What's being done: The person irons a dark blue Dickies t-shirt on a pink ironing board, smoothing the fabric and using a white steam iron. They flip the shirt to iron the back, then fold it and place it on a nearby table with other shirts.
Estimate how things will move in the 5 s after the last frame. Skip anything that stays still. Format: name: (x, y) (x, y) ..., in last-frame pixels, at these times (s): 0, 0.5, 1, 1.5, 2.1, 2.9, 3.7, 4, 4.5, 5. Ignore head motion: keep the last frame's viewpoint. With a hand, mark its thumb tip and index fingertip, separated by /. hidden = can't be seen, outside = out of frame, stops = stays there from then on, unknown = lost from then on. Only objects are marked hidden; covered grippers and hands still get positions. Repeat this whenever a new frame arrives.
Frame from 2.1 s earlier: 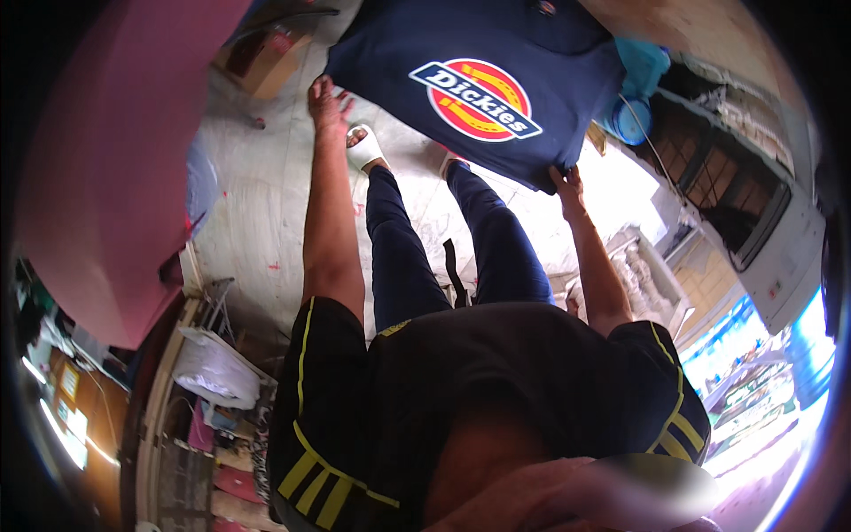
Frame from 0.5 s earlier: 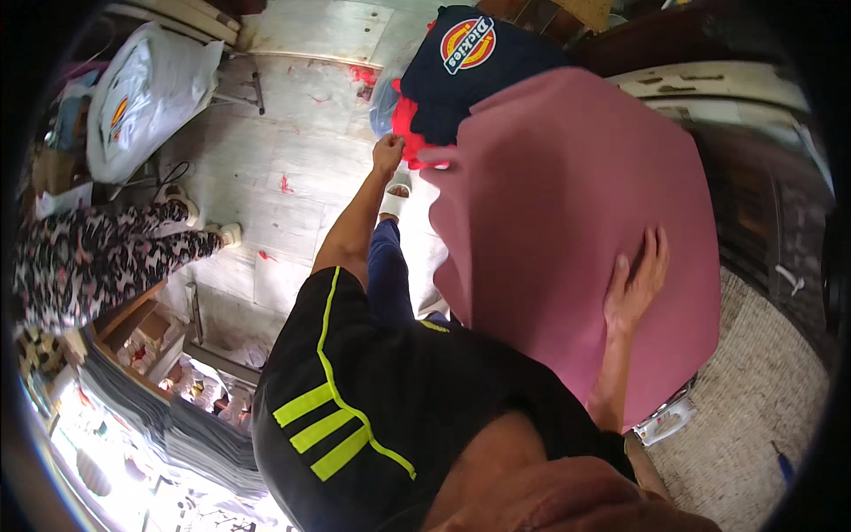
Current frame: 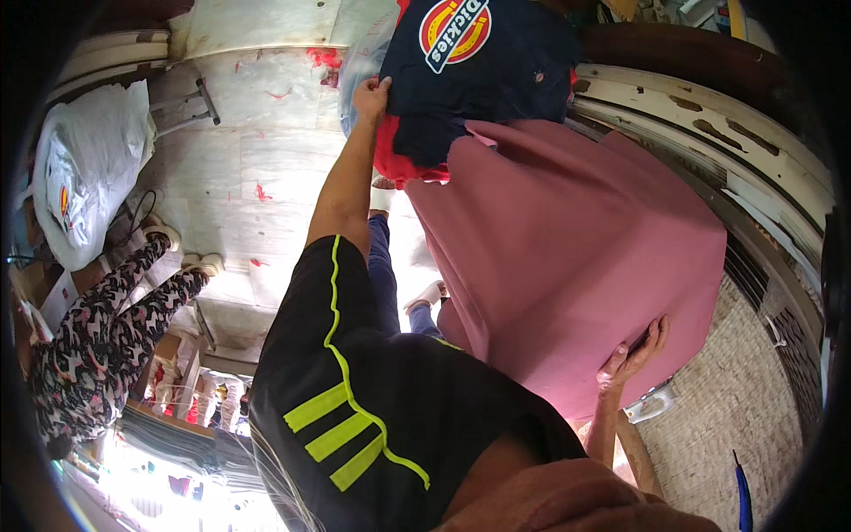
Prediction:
navy sleeveless Dickies shirt: (472, 66) (508, 75) (416, 201) (439, 462) (597, 425) (616, 322) (621, 310) (621, 310) hidden hidden
stack of folded navy Dickies shirts: hidden hidden hidden hidden (533, 402) (533, 402) (533, 402) (533, 402) (515, 356) (513, 354)
left hand: (389, 78)/(379, 82) (498, 115)/(485, 100) (410, 225)/(415, 195) (456, 467)/(453, 479) (556, 437)/(566, 440) (501, 372)/(529, 362) (526, 421)/(525, 414) (500, 386)/(491, 384) (529, 317)/(500, 307) (531, 298)/(512, 290)

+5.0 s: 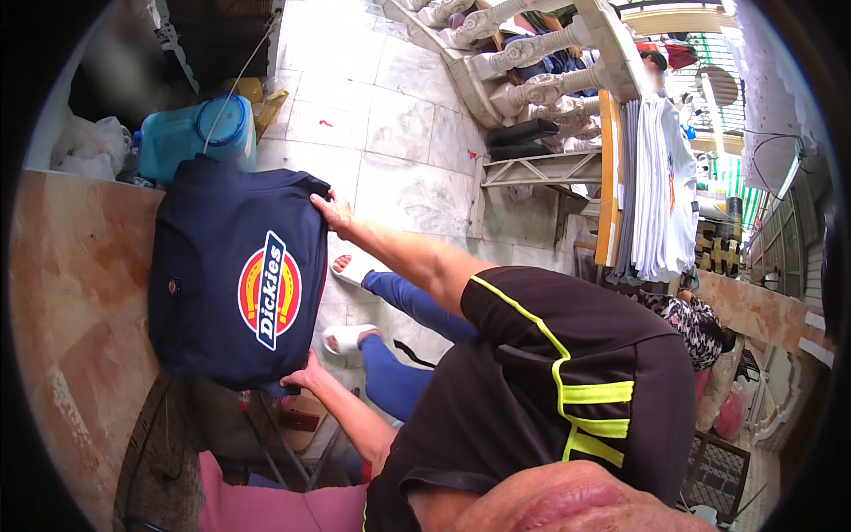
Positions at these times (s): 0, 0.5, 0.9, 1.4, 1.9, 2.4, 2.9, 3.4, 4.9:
stack of folded navy Dickies shirts: (239, 273) (244, 278) (236, 290) (243, 282) (252, 276) (258, 282) (257, 285) (260, 284) (236, 262)
left hand: (273, 382)/(282, 355) (277, 380)/(279, 355) (271, 378)/(274, 347) (276, 371)/(270, 379) (265, 368)/(268, 357) (227, 360)/(233, 347) (227, 366)/(233, 351) (222, 374)/(228, 355) (278, 311)/(249, 302)
right hand: (310, 195)/(320, 192) (326, 199)/(335, 187) (278, 206)/(273, 163) (282, 156)/(283, 161) (291, 154)/(291, 161) (264, 153)/(266, 158) (264, 148)/(266, 153) (262, 145)/(265, 149) (480, 299)/(476, 294)

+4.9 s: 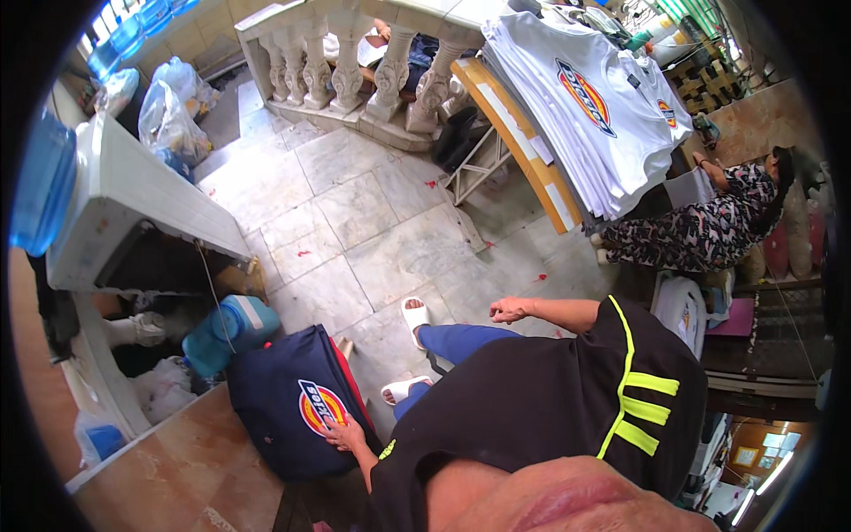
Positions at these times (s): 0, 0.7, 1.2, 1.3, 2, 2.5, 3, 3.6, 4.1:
stack of folded navy Dickies shirts: (295, 402) (306, 419) stops
left hand: (346, 413)/(324, 417) (339, 305)/(329, 300) (301, 134)/(296, 134) (316, 115)/(312, 116) (309, 138)/(309, 139) (389, 175)/(392, 176) (462, 265)/(461, 267) (618, 468)/(619, 469) (562, 515)/(571, 525)
right hand: (491, 322)/(490, 316) (463, 230)/(464, 230) (468, 211)/(470, 214) (463, 194)/(464, 197) (396, 252)/(398, 258) (346, 317)/(343, 320) (362, 355)/(357, 353) (400, 375)/(397, 373) outside

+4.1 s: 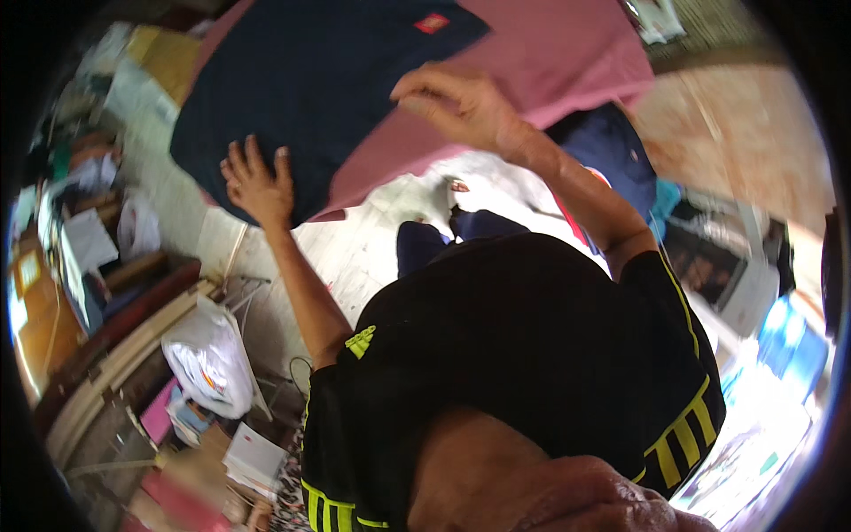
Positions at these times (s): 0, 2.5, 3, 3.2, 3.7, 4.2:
navy sleeveless Dickies shirt: (312, 86) (316, 461) (348, 401) outside (449, 345) (454, 396)
left hand: (283, 148)/(251, 134) outside (356, 476)/(341, 468) outside (442, 436)/(434, 428) (463, 479)/(460, 487)

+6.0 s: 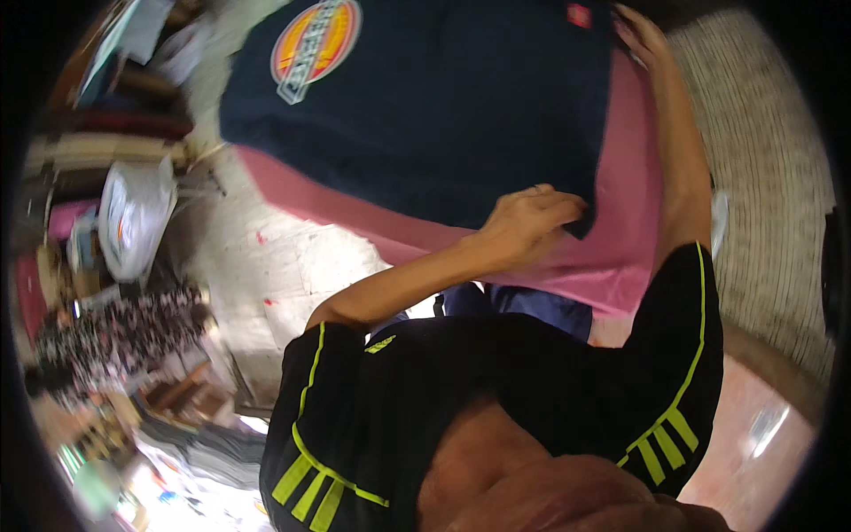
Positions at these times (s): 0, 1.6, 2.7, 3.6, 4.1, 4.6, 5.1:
navy sleeveless Dickies shirt: (432, 106) (394, 149) (382, 104) (379, 93) (374, 109) stops
left hand: (552, 226)/(572, 215) (551, 280)/(560, 261) (205, 127)/(193, 147) (246, 30)/(257, 21) (288, 37)/(283, 12) (315, 55)/(300, 33) (331, 156)/(312, 117)

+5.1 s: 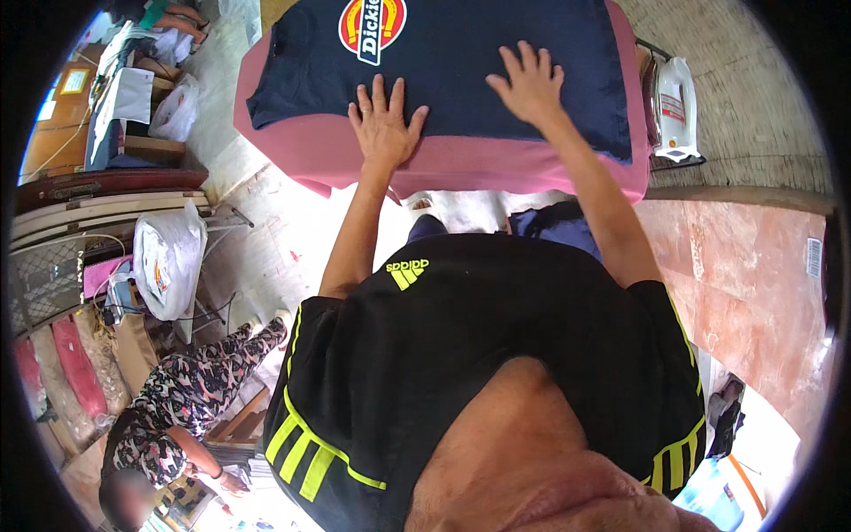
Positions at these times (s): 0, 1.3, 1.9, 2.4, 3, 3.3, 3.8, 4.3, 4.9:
white steam iron: (673, 110) (673, 110) (673, 110) (673, 110) (673, 115) (566, 103) (467, 43) (477, 46) (431, 122)
left hand: (423, 110)/(400, 80) (471, 14)/outside (559, 62)/(552, 25) (586, 184)/(605, 164) (532, 117)/(536, 93) (457, 100)/(436, 66) (388, 111)/(368, 87) (391, 109)/(372, 85) (353, 104)/(332, 86)
right hand: (492, 76)/(506, 48) (515, 16)/outside (570, 90)/(594, 67) (663, 130)/(674, 115) (680, 97)/(677, 107) (575, 96)/(582, 100) outside/(473, 1) outside (429, 94)/(446, 84)

